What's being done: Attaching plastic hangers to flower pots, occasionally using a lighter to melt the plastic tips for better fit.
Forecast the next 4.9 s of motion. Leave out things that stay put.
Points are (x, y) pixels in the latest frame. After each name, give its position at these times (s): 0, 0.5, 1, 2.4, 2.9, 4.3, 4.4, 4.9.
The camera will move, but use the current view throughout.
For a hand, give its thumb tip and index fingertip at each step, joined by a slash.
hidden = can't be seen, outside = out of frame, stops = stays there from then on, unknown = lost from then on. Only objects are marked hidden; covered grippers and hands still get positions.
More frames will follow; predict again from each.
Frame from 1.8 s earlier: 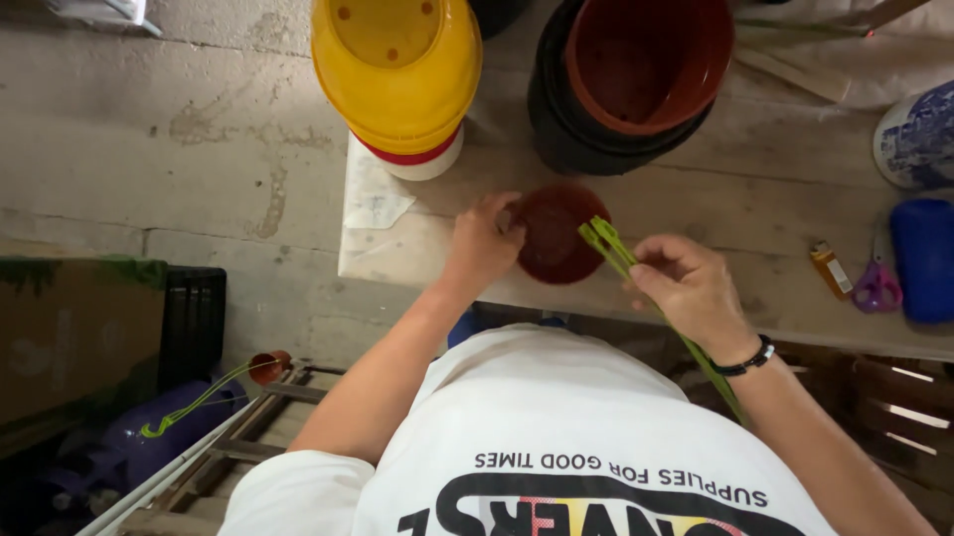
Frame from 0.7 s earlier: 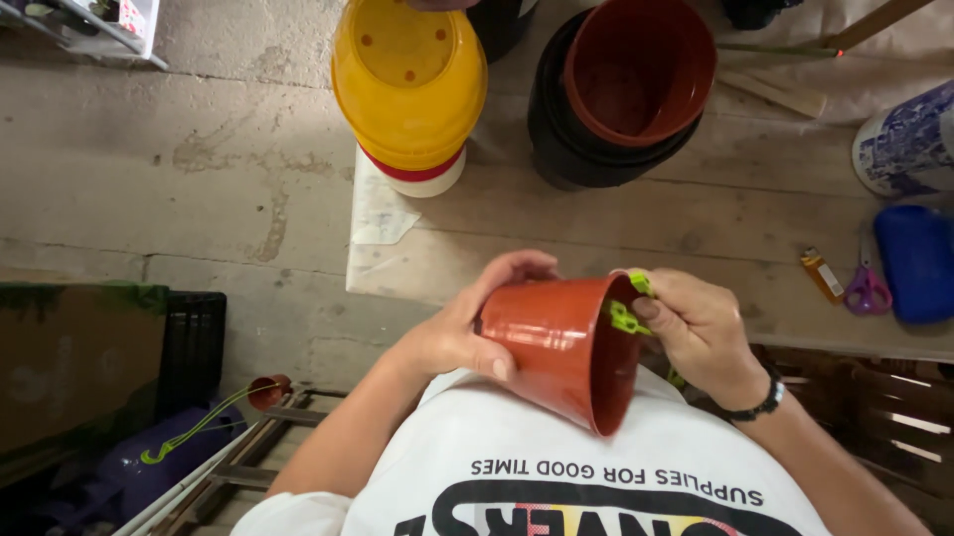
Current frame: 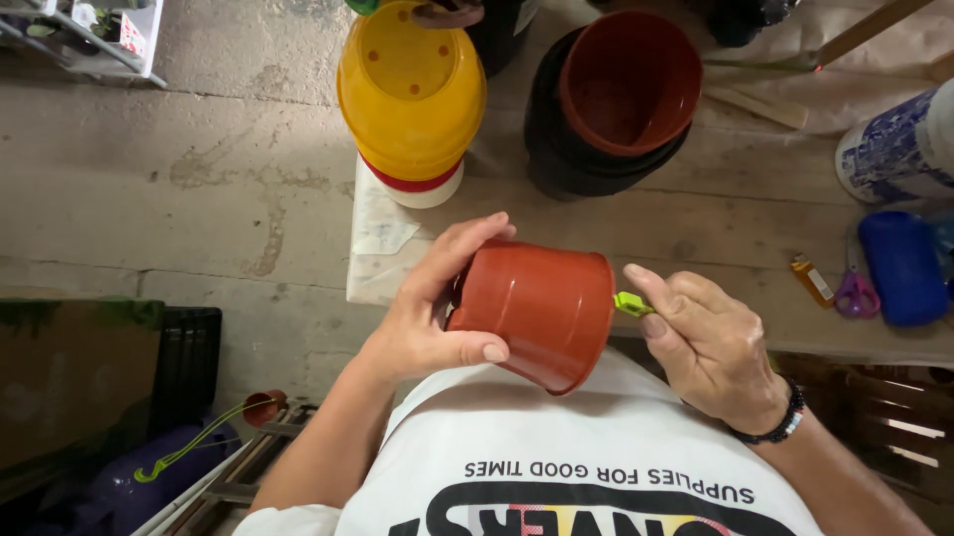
terracotta plastic pot: (537, 314) (526, 315) (535, 337) (536, 319) (549, 311) (510, 264) stops
green three-strand plastic hanger: (635, 305) (640, 324) (645, 317) (644, 293) (669, 264) outside outside (904, 169)
left hand: (509, 367)/(502, 223) (498, 343)/(495, 222) (515, 339)/(512, 250) (484, 282)/(506, 240) (475, 269)/(510, 227) (433, 229)/(454, 216) (433, 226)/(455, 213) (440, 238)/(457, 216)
right hand: (648, 313)/(635, 271) (645, 322)/(638, 285) (647, 313)/(639, 295) (666, 311)/(668, 287) (645, 285)/(607, 263) (653, 263)/(648, 263) (650, 265)/(648, 266) (654, 262)/(641, 261)

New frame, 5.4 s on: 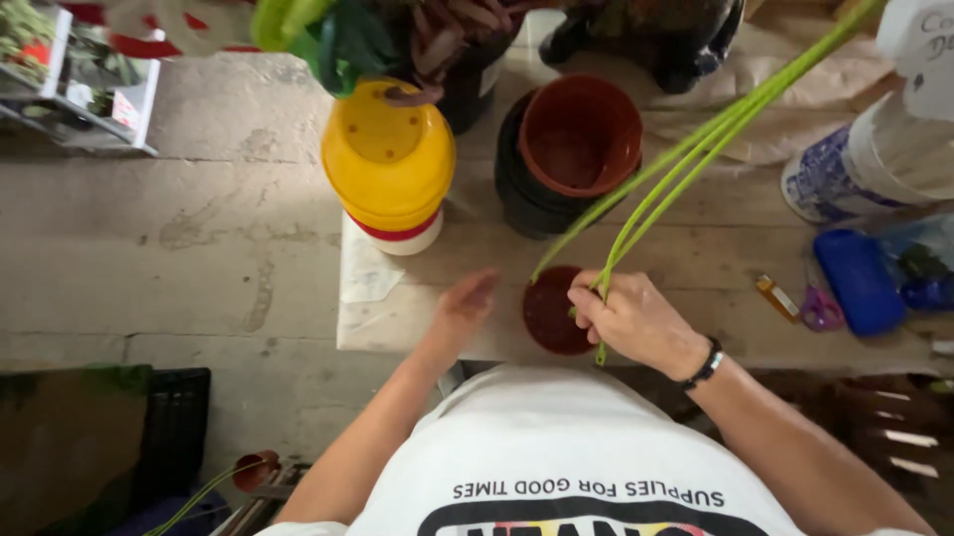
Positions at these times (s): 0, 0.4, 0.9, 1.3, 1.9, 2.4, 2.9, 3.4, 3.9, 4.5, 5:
terracotta plastic pot: (558, 310) (558, 310) (558, 310) (558, 310) (558, 310) (558, 310) (558, 310) (519, 323) (499, 315) (538, 345) (532, 343)
green three-strand plastic hanger: (693, 153) (557, 108) (587, 100) (527, 117) (518, 149) (486, 167) (643, 192) (601, 174) (549, 164) (630, 185) (674, 299)
left hand: (492, 299)/(489, 273) (554, 215)/(548, 140) (588, 230)/(583, 211) (559, 232)/(566, 221) (548, 225)/(547, 195) (555, 293)/(552, 259) (505, 330)/(518, 327) (494, 308)/(498, 298) (525, 328)/(538, 314) (546, 316)/(568, 307) (503, 322)/(493, 296)
right hand: (572, 288)/(573, 309) (564, 300)/(571, 304) (559, 336)/(586, 318) (575, 337)/(607, 343) (590, 309)/(570, 297) (581, 302)/(575, 301) (589, 296)/(591, 286) (598, 283)/(598, 285) (583, 299)/(584, 300) (568, 323)/(573, 318) (567, 325)/(569, 319)

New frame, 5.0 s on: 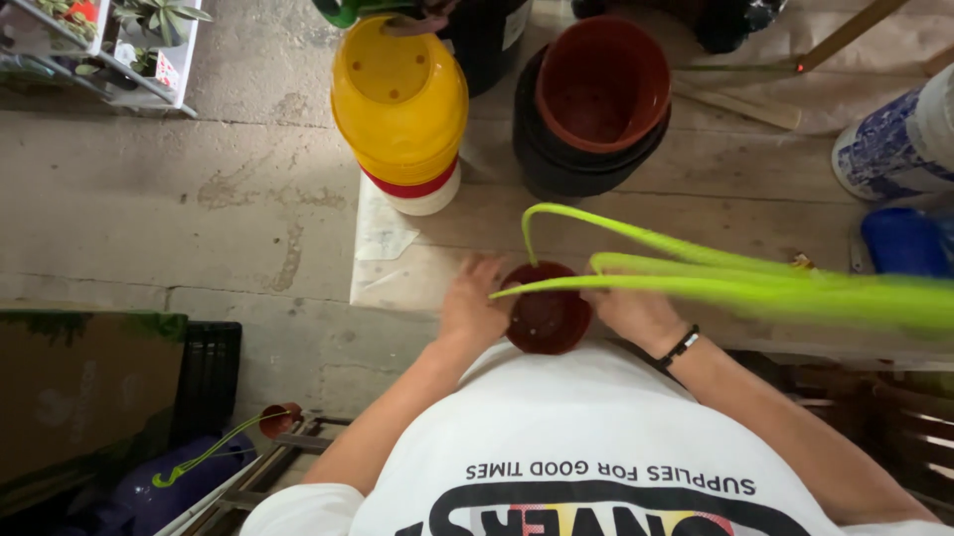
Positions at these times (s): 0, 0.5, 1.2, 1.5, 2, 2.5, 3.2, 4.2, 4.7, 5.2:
terracotta plastic pot: (546, 308) (549, 296) (578, 301) (580, 297) (578, 292) (579, 294) (573, 300) (572, 297) (567, 302) (560, 294)
green three-strand plastic hanger: (701, 271) (560, 95) (655, 115) (650, 112) (647, 104) (658, 103) (706, 116) (675, 109) (675, 93) (631, 74)
left hand: (517, 286)/(509, 259) (522, 273)/(522, 269) (523, 278)/(564, 256) (521, 270)/(559, 233) (527, 267)/(560, 226) (527, 276)/(562, 233) (528, 278)/(566, 239) (521, 274)/(558, 239) (551, 248)/(560, 236) (540, 236)/(524, 249)
right hand: (585, 293)/(586, 287) (608, 256)/(613, 249) (654, 258)/(653, 253) (648, 259)/(646, 258) (643, 262)/(651, 248) (635, 252)/(647, 251) (637, 255)/(649, 261) (623, 261)/(638, 263) (604, 263)/(613, 261) (616, 283)/(625, 281)

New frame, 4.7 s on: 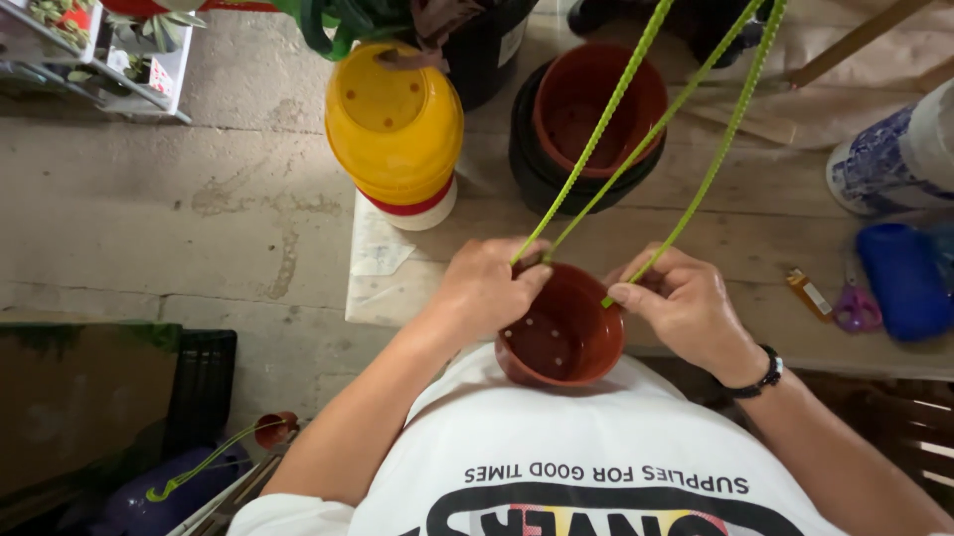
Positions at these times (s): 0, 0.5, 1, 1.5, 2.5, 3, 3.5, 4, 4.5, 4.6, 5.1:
terracotta plastic pot: (562, 326) (554, 318) (554, 318) (563, 341) (585, 339) (586, 327) (575, 334) (584, 324) (564, 282) stops
green three-strand plastic hanger: (671, 116) (626, 96) (617, 99) (684, 63) (765, 98) (758, 125) (780, 125) (846, 177) (838, 142) stops
left hand: (545, 269)/(555, 255) (534, 257)/(518, 268) (534, 257)/(524, 266) (538, 272)/(533, 270) (567, 326)/(587, 268) (577, 325)/(576, 300) (580, 304)/(573, 275) (550, 383)/(555, 270) (547, 352)/(526, 227) (548, 350)/(527, 227) (555, 343)/(524, 224)
right hand: (599, 286)/(608, 284) (612, 306)/(621, 305) (611, 293)/(621, 280) (525, 260)/(518, 232) (590, 253)/(588, 259) (622, 301)/(625, 286) (653, 318)/(657, 305) (680, 337)/(687, 324) (686, 349)/(690, 333) (680, 350)/(688, 333) (671, 341)/(690, 322)

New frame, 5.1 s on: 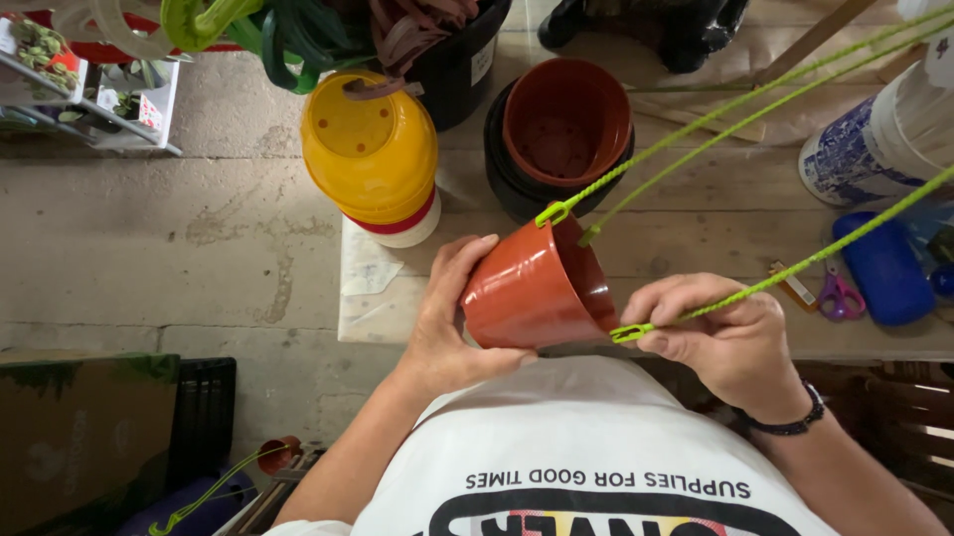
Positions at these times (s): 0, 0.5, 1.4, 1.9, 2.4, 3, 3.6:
terracotta plastic pot: (535, 289) (532, 284) (609, 249) (620, 248) (608, 251) (581, 267) (539, 292)
green three-strand plastic hanger: (775, 141) (779, 131) (875, 178) (942, 112) (850, 121) (931, 76) (505, 285)
left hand: (532, 354)/(494, 241) (542, 349)/(490, 244) (528, 394)/(530, 311) unknown
right hand: (642, 345)/(658, 326) (633, 334)/(659, 321) (635, 302)/(650, 301) (622, 288)/(631, 289) (604, 303)/(611, 306) (586, 323)/(583, 310) (629, 304)/(629, 290)

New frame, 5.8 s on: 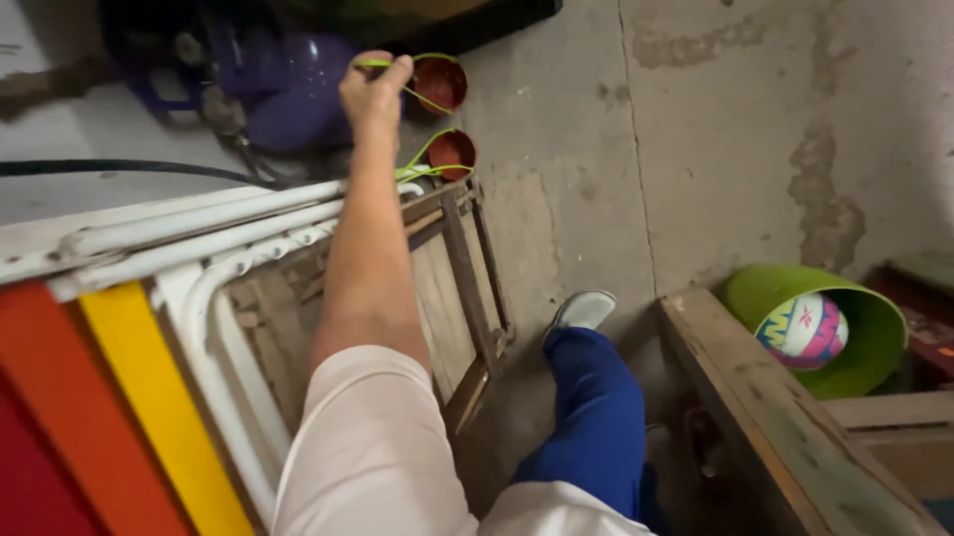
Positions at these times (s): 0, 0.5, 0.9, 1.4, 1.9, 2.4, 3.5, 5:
left hand: (405, 60)/(391, 57) (393, 48)/(365, 47) (399, 60)/(345, 59) outside outside outside unknown

